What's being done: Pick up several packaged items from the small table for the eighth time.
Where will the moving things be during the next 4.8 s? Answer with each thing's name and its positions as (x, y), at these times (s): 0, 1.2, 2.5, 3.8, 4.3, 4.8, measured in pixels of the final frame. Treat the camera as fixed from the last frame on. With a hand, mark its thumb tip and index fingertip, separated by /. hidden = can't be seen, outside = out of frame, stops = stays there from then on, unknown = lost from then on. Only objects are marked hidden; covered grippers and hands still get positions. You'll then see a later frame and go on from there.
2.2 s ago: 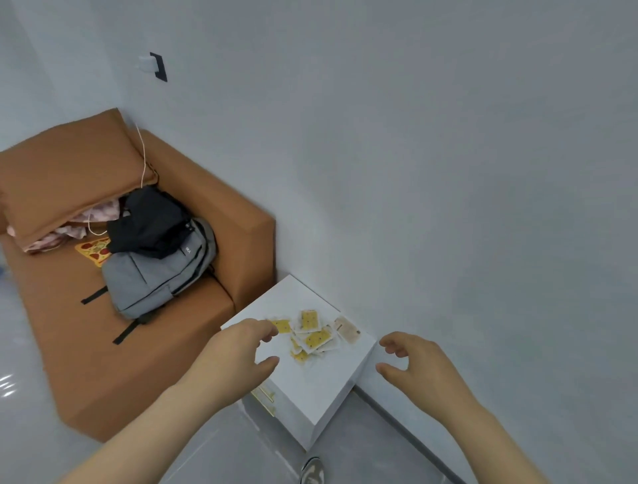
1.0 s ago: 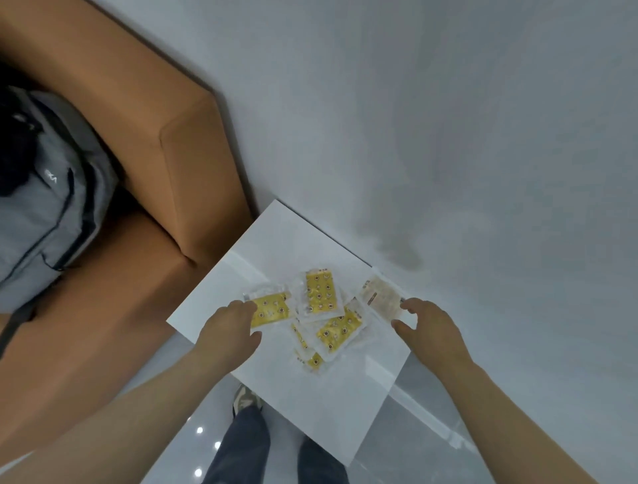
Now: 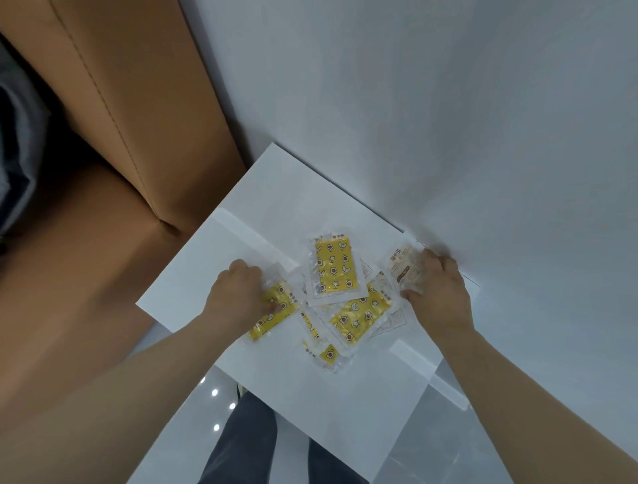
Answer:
bunch of yellow packets: (275, 306) (341, 262) (349, 265) (304, 257) (299, 255) (293, 255)
bunch of beige printed packets: (407, 267) (421, 300) (425, 304) (355, 294) (338, 264) (375, 277)
left hand: (281, 301)/(258, 287) (352, 282)/(318, 246) (361, 293)/(335, 244) (299, 277)/(295, 256) (295, 270)/(296, 249) (291, 270)/(291, 251)
right hand: (404, 292)/(427, 251) (408, 329)/(449, 305) (408, 330)/(449, 313) (348, 307)/(414, 300) (327, 269)/(344, 278) (365, 286)/(381, 282)

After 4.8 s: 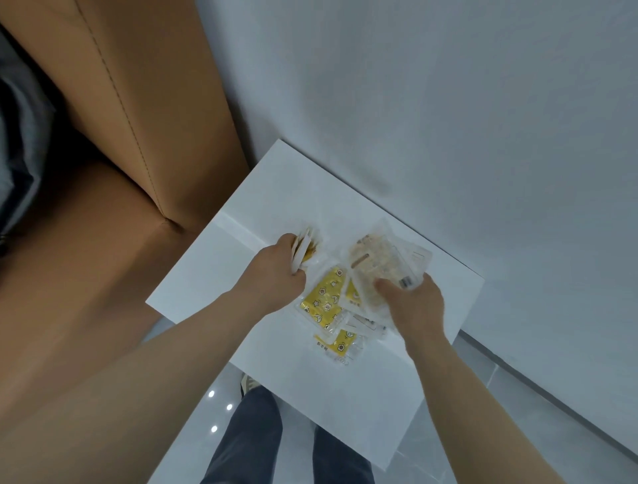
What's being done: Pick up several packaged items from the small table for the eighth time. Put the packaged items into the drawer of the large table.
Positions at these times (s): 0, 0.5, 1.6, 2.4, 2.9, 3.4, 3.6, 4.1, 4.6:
bunch of yellow packets: (303, 250) (312, 270) (376, 330) hidden hidden hidden hidden hidden hidden
bunch of beige printed packets: (384, 269) (438, 305) (632, 421) hidden hidden hidden hidden hidden hidden
left hand: (302, 264)/(302, 245) (309, 286)/(308, 267) (357, 369)/(378, 306) unknown
right hand: (376, 279)/(391, 274) (441, 328)/(456, 324) outside unknown

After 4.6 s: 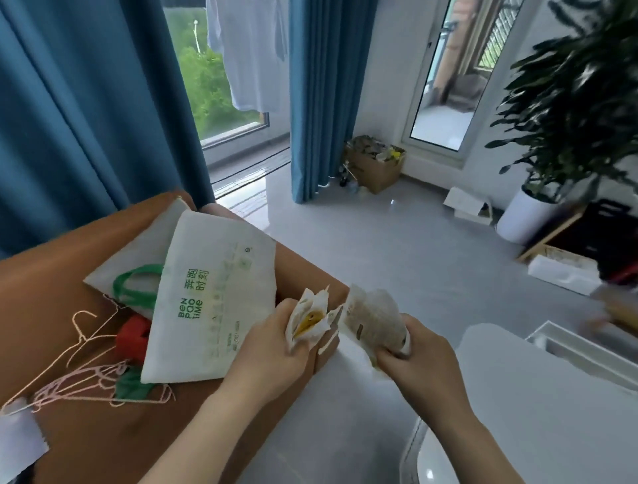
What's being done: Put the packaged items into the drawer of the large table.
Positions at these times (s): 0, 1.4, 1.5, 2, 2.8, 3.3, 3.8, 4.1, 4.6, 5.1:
bunch of yellow packets: (310, 320) (466, 191) (479, 190) (546, 190) outside outside outside outside outside (627, 376)
bunch of beige printed packets: (375, 321) (492, 205) (505, 204) (570, 209) outside outside outside outside (594, 355) (570, 359)
left hand: (308, 334)/(315, 316) (466, 189)/(468, 183) (480, 188)/(480, 181) (546, 185)/(550, 182) outside outside outside outside outside (630, 372)/(634, 382)
right hand: (376, 351)/(380, 343) (490, 204)/(495, 204) (501, 202)/(507, 204) (569, 210)/(574, 206) (635, 230)/outside outside outside (633, 309)/(637, 307) (586, 344)/(588, 355) (566, 353)/(565, 366)

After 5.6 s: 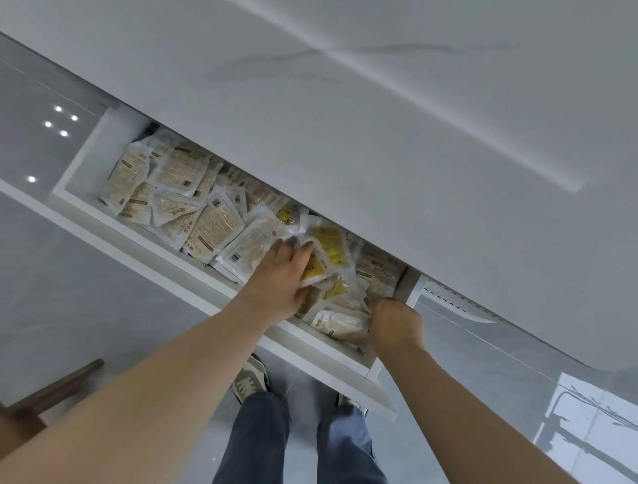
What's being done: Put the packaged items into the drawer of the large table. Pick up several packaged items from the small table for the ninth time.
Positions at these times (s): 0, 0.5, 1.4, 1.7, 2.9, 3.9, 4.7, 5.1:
left hand: (305, 289)/(309, 242) (325, 287)/(339, 269) unknown
right hand: (383, 322)/(369, 311) (377, 322)/(372, 293) unknown

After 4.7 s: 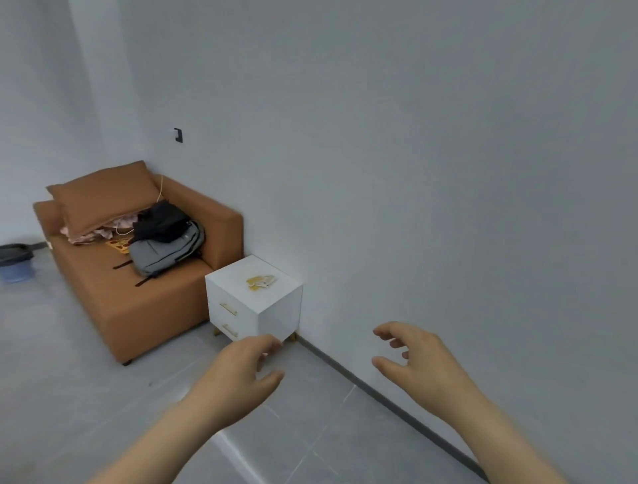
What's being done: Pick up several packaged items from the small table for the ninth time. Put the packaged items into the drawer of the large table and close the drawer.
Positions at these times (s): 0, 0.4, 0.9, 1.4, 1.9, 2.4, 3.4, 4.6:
small bunch of white and beige packets: (267, 281) (267, 281) (267, 281) (267, 281) (267, 281) (267, 281) (258, 275) (297, 213)
small bunch of yellow patterned packets: (255, 282) (255, 282) (255, 282) (255, 282) (255, 282) (255, 282) (266, 274) (301, 216)
left hand: (284, 368)/(287, 342) (253, 279)/(254, 268) (241, 239)/(242, 234) (240, 218)/(241, 215) (245, 226)/(246, 225) (250, 271)/(247, 269) (251, 274)/(250, 275) (290, 207)/(282, 205)
right hand: (374, 356)/(370, 327) (309, 271)/(310, 258) (287, 236)/(289, 229) (278, 220)/(278, 216) (271, 229)/(272, 227) (266, 268)/(269, 262) (267, 272)/(270, 274) (300, 215)/(299, 225)

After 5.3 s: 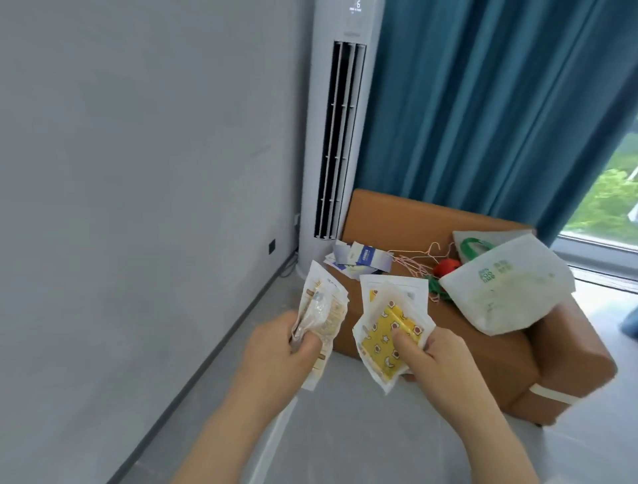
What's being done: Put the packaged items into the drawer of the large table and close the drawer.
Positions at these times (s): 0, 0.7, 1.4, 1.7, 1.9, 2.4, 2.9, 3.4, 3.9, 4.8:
small bunch of white and beige packets: (322, 314) (491, 246) (627, 220) outside outside outside outside outside outside outside
small bunch of yellow patterned packets: (390, 332) (540, 271) outside outside outside outside outside outside outside outside
left hand: (311, 328)/(305, 345) (485, 244)/(484, 249) (614, 226)/(605, 230) outside outside outside outside outside outside outside
right hand: (389, 330)/(386, 349) (542, 263)/(535, 272) outside outside outside outside outside outside outside outside

